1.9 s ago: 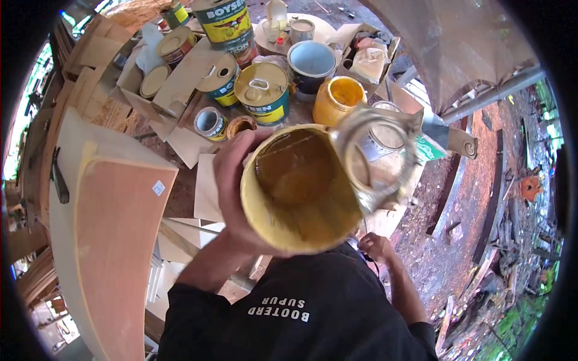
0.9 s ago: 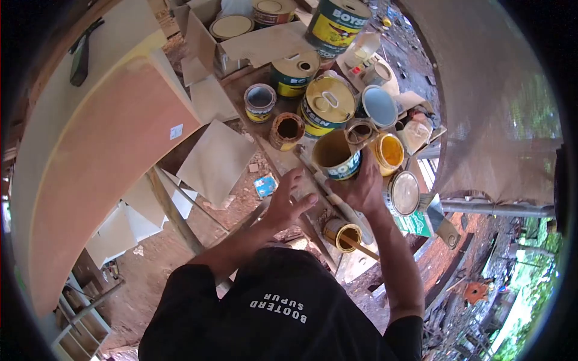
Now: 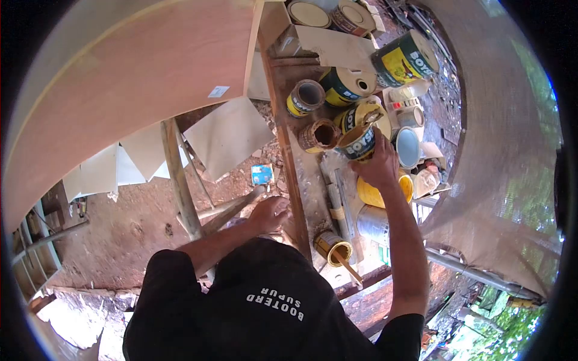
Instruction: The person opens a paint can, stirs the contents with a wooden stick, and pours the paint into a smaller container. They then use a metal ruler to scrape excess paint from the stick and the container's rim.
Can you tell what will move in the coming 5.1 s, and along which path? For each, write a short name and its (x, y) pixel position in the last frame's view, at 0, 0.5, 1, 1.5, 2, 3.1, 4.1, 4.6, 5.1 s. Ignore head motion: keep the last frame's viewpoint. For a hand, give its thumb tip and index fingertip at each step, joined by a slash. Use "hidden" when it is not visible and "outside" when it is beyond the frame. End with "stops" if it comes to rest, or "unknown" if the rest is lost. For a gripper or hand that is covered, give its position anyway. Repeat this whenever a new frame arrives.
open green and yellow Boysen can with bent-up lid: (358, 142) (355, 139) (355, 136) (353, 133) (354, 130) (354, 129) (354, 134) (374, 177) (379, 214)
left hand: (289, 213)/(287, 202) (289, 216)/(286, 205) (288, 216)/(285, 206) (287, 217)/(284, 206) (281, 219)/(282, 216) (283, 215)/(283, 213) (284, 211)/(282, 209) (335, 214)/(335, 163) (364, 233)/(400, 173)
right hand: (353, 163)/(375, 126) (353, 160)/(373, 122) (354, 157)/(373, 118) (355, 155)/(370, 116) (358, 152)/(369, 110) (361, 148)/(366, 105) (348, 151)/(375, 122) (343, 194)/(394, 172) (346, 218)/(403, 185)

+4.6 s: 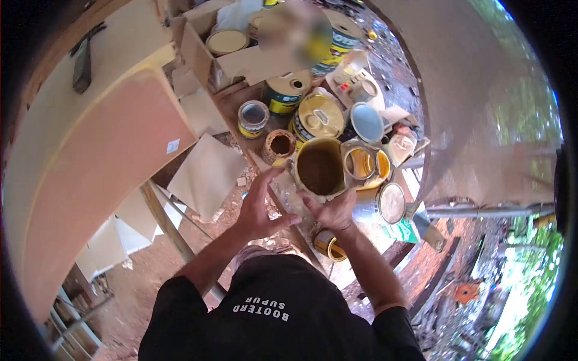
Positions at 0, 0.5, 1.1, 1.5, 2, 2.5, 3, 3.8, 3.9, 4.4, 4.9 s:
open green and yellow Boysen can with bent-up lid: (322, 168) (316, 204) (318, 196) (333, 229) (340, 260) (352, 266) (323, 247) (305, 231) (307, 230) (325, 235) (341, 238)
metal ruler: (327, 197) (327, 197) (327, 197) (327, 197) (327, 197) (327, 197) (327, 197) (327, 197) (327, 197) (319, 194) (373, 229)
wooden stirring stick: (339, 250) (339, 250) (339, 250) (339, 250) (359, 257) (345, 252) (337, 248) stops
left hand: (297, 216)/(279, 170) (317, 225)/(310, 161) (316, 212)/(314, 160) (327, 240)/(339, 203) (333, 268)/(349, 243) (343, 272)/(361, 252) (323, 257)/(326, 228) (311, 245)/(294, 208) (312, 244)/(297, 204) (325, 248)/(320, 212) (331, 242)/(352, 221)
right hand: (299, 195)/(340, 155) (301, 216)/(340, 166) (344, 279)/(340, 282) (356, 268)/(362, 259) (373, 263)/(372, 260) (354, 268)/(359, 259) (390, 255)/(391, 249) (332, 209)/(332, 203) (331, 209)/(331, 199) (334, 207)/(335, 199) (386, 239)/(374, 227)

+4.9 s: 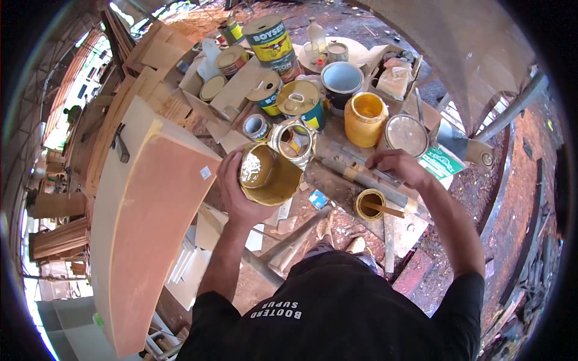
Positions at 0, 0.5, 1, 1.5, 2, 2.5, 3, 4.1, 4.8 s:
open green and yellow Boysen can with bent-up lid: (270, 174) (290, 177) (312, 189) (315, 191) (315, 191) (309, 190) (309, 192) (320, 196) (319, 197)
metal ruler: (370, 166) (432, 212) (362, 217) (355, 222) (359, 221) (354, 230) (349, 233) (359, 220) (363, 221)
left hand: (284, 185)/(240, 153) (305, 191)/(261, 152) (323, 204)/(290, 162) (329, 206)/(290, 163) (329, 205)/(291, 161) (325, 208)/(285, 161) (326, 211)/(283, 162) (328, 206)/(300, 173) (327, 207)/(298, 174)
right hand: (382, 169)/(368, 164) (466, 241)/(464, 219) (373, 240)/(379, 222) (367, 244)/(373, 227) (374, 243)/(381, 226) (372, 254)/(376, 238) (374, 259)/(373, 241) (370, 243)/(381, 226) (376, 243)/(385, 227)

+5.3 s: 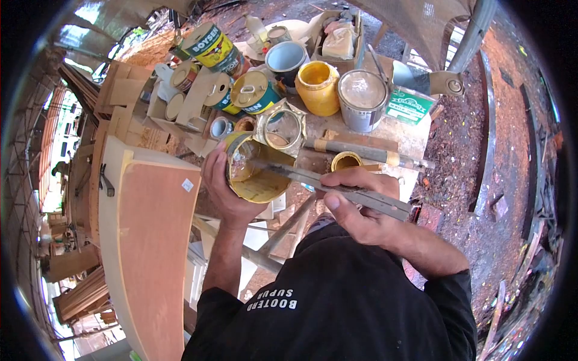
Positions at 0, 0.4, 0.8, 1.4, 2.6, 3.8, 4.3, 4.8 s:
open green and yellow Boysen can with bent-up lid: (258, 168) (258, 168) (260, 169) (257, 166) (279, 152) (287, 119) stops
metal ruler: (329, 187) (319, 193) (318, 192) (318, 178) (391, 177) (377, 190) (378, 187) (359, 160)
left hand: (278, 177)/(224, 153) (277, 178)/(222, 153) (277, 176)/(226, 154) (278, 174)/(225, 155) (296, 159)/(264, 149) (300, 125)/(275, 117) (294, 125)/(264, 124) (350, 165)/(352, 157)
right hand: (324, 201)/(326, 183) (316, 204)/(316, 183) (315, 203)/(318, 188) (330, 176)/(319, 183) (402, 181)/(397, 179) (374, 193)/(372, 185) (373, 189)/(371, 182) (359, 166)/(356, 152)

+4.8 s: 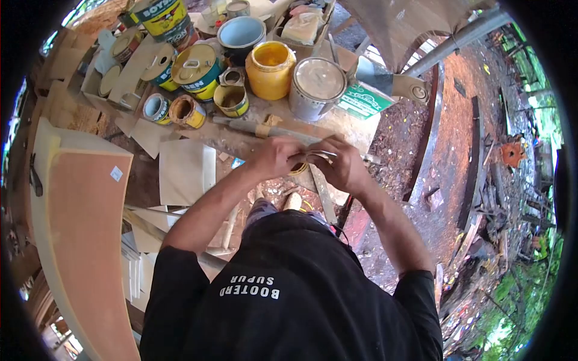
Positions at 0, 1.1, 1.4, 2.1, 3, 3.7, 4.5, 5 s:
metal ruler: (312, 154) (280, 140) (278, 137) (271, 135) (353, 176) (361, 167) (372, 164) (375, 172)
wooden stirring stick: hidden (315, 161) (312, 163) (311, 165) hidden (305, 168) stops
left hand: (301, 158)/(303, 150) (287, 145)/(288, 137) (286, 142)/(286, 135) (280, 141)/(280, 134) (350, 181)/(362, 170) (277, 135)/(280, 128) (272, 138)/(275, 128) (272, 138)/(275, 128)
right hand: (314, 162)/(313, 147) (315, 165)/(319, 157) (312, 168)/(316, 160) (307, 169)/(311, 159) (352, 154)/(342, 154) (360, 179)/(364, 174) (370, 171)/(376, 168) (372, 180)/(375, 176)

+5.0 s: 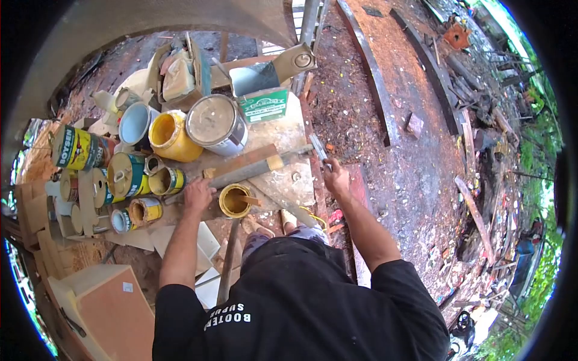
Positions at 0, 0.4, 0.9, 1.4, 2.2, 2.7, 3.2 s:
metal ruler: (323, 156) (328, 164) (327, 172) (329, 180) (329, 150) (292, 156) (263, 172)
left hand: (215, 190)/(211, 180) (214, 190)/(211, 182) (214, 190)/(210, 181) (214, 190)/(210, 181) (207, 194)/(193, 179) (253, 213)/(223, 185) (249, 238)/(214, 215)
right hand: (325, 165)/(326, 159) (331, 177)/(332, 172) (328, 178)/(330, 170) (327, 173)/(324, 172) (330, 169)/(327, 161) (303, 180)/(301, 178) (284, 194)/(279, 191)

